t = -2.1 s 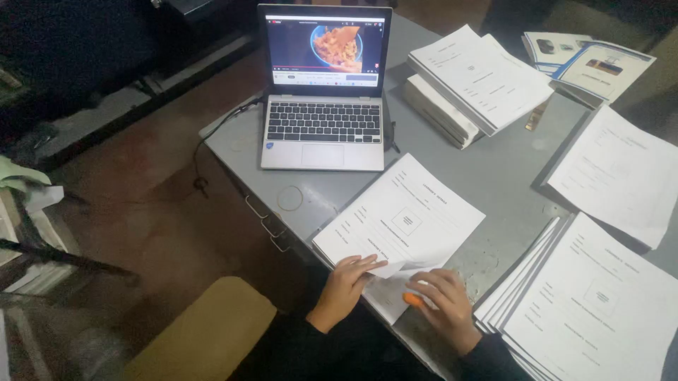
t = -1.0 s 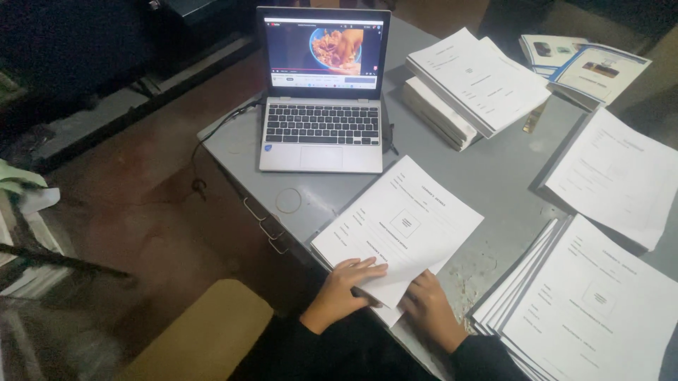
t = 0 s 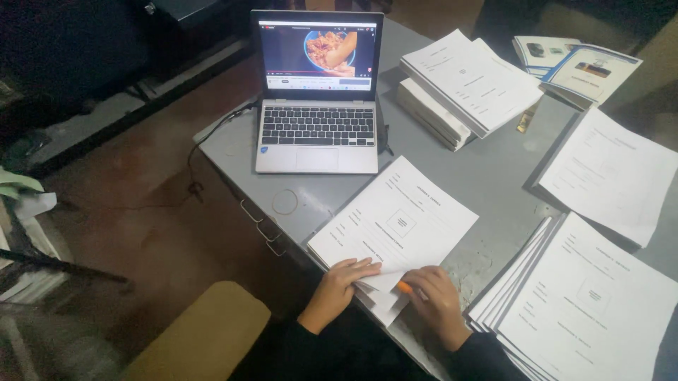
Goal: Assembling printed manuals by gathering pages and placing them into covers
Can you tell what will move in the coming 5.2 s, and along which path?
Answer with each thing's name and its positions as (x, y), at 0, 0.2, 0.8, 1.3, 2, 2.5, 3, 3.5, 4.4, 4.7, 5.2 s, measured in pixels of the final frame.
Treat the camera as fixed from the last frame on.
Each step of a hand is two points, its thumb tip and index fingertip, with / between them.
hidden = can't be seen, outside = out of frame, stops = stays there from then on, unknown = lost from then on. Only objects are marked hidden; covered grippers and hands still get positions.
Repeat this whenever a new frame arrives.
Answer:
left hand: (347, 286)/(380, 270) (360, 278)/(380, 264) (350, 284)/(381, 268) (368, 293)/(381, 267) (363, 289)/(380, 267) (368, 275)/(379, 263) (351, 286)/(381, 268) (356, 291)/(379, 265) (349, 285)/(378, 266) (349, 288)/(379, 270) (349, 282)/(378, 262)
right hand: (404, 287)/(405, 279) (404, 313)/(403, 300) (403, 291)/(402, 281) (386, 297)/(387, 280) (398, 279)/(403, 270) (384, 312)/(386, 288) (409, 281)/(409, 280) (388, 300)/(384, 281) (402, 302)/(404, 293) (392, 300)/(387, 278) (398, 291)/(401, 282)

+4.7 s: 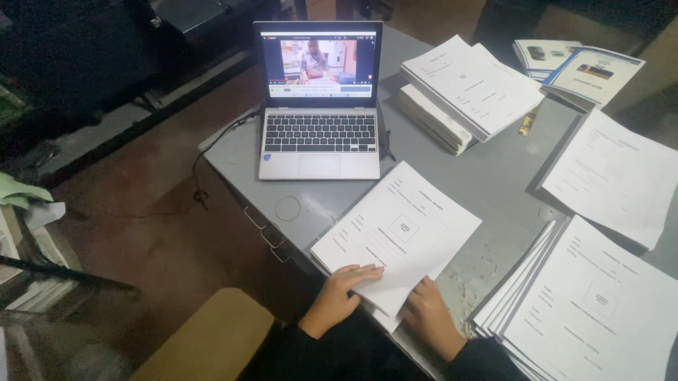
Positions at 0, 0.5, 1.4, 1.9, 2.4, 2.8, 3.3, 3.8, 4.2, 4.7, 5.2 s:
left hand: (353, 295)/(382, 276) (353, 289)/(382, 269) (375, 308)/(383, 273) (356, 292)/(380, 276) (357, 292)/(381, 276) (372, 290)/(382, 272) (351, 297)/(382, 274) (373, 291)/(383, 274) (368, 278)/(372, 273) (373, 309)/(383, 275) (369, 279)/(380, 266)
right hand: (396, 307)/(391, 285) (403, 297)/(405, 288) (405, 290)/(407, 271) (407, 299)/(411, 283) (384, 314)/(389, 301) (392, 296)/(394, 280) (409, 293)/(408, 289) (399, 312)/(391, 286) (404, 303)/(399, 286) (404, 293)/(403, 274) (398, 317)/(395, 299)

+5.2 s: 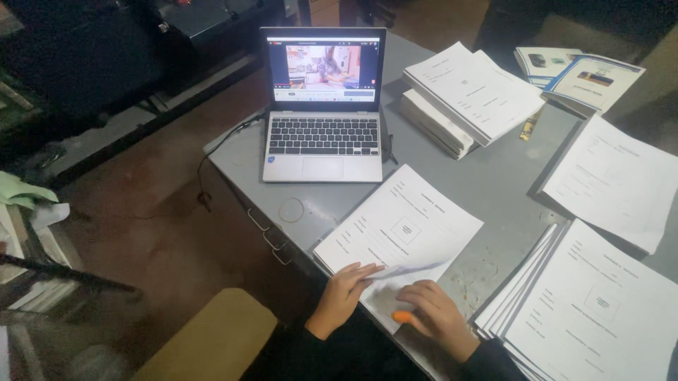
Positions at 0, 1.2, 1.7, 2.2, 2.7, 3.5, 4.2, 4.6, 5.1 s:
left hand: (372, 280)/(383, 266) (375, 310)/(384, 273) (366, 271)/(368, 264) (358, 301)/(383, 271) (364, 274)/(375, 262) (361, 273)/(367, 258) (349, 289)/(376, 269) (366, 276)/(376, 263) (352, 300)/(378, 273)
right hand: (401, 317)/(398, 299) (401, 303)/(395, 287) (410, 303)/(408, 290) (406, 297)/(407, 284) (388, 321)/(387, 296) (397, 316)/(397, 297) (415, 292)/(413, 289) (390, 319)/(390, 289) (410, 293)/(410, 277)

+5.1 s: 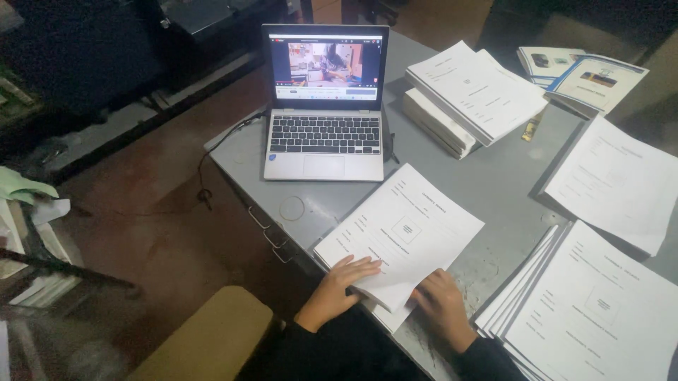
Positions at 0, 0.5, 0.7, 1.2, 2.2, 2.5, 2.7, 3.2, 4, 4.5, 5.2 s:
left hand: (353, 299)/(379, 272) (361, 271)/(366, 257) (357, 282)/(379, 271) (350, 286)/(377, 268) (350, 293)/(378, 263) (355, 274)/(371, 258) (362, 279)/(377, 268) (354, 289)/(378, 269) (359, 269)/(365, 260) (361, 268)/(370, 264) (347, 285)/(375, 266)
right hand: (411, 292)/(411, 276) (401, 312)/(400, 291) (389, 308)/(397, 295) (412, 293)/(413, 284) (415, 293)/(414, 288) (416, 302)/(414, 290) (393, 312)/(396, 291) (410, 291)/(411, 275) (389, 310)/(388, 293) (408, 304)/(410, 289) (409, 294)/(411, 285)

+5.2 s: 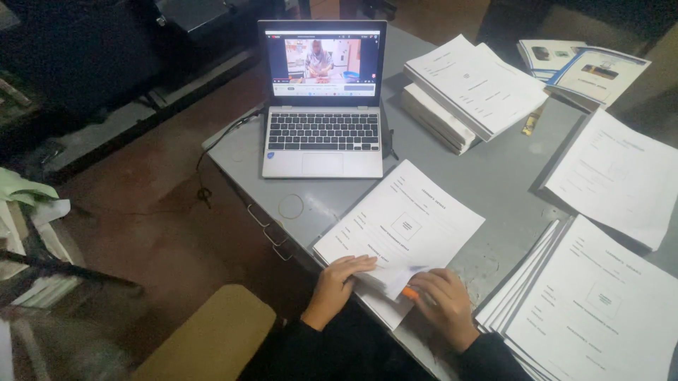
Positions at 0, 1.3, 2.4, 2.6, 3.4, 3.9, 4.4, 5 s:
left hand: (348, 283)/(376, 264) (358, 282)/(377, 267) (351, 284)/(376, 266) (360, 268)/(366, 254) (357, 285)/(377, 269) (363, 261)/(365, 257) (363, 261)/(366, 268) (358, 270)/(367, 254)
right hand: (409, 291)/(412, 283) (397, 303)/(399, 288) (411, 289)/(412, 275) (433, 284)/(429, 273) (414, 289)/(412, 272) (405, 296)/(401, 292) (406, 295)/(403, 291) (425, 290)/(419, 290)

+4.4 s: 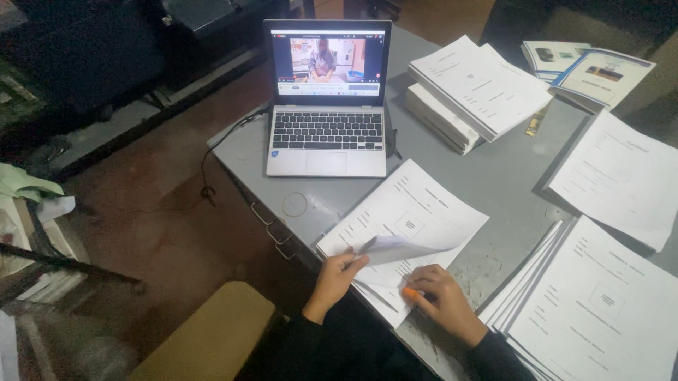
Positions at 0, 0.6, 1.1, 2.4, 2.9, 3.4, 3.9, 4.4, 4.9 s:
set of white printed manual pages: (404, 231) (404, 230) (404, 229) (417, 235) (421, 241) outside (606, 317) (593, 306) (593, 306)
left hand: (366, 259)/(368, 267) (361, 268)/(370, 252) (368, 267)/(371, 254) (414, 307)/(416, 279) (386, 281)/(396, 277) (353, 262)/(367, 255) (373, 268)/(383, 265) (381, 273)/(387, 272) (377, 270)/(387, 264)
right hand: (408, 293)/(405, 290) (428, 289)/(421, 288) (409, 292)/(407, 278) (470, 264)/(433, 249) (439, 286)/(455, 267) outside outside (452, 309)/(454, 277) (406, 277)/(402, 252)

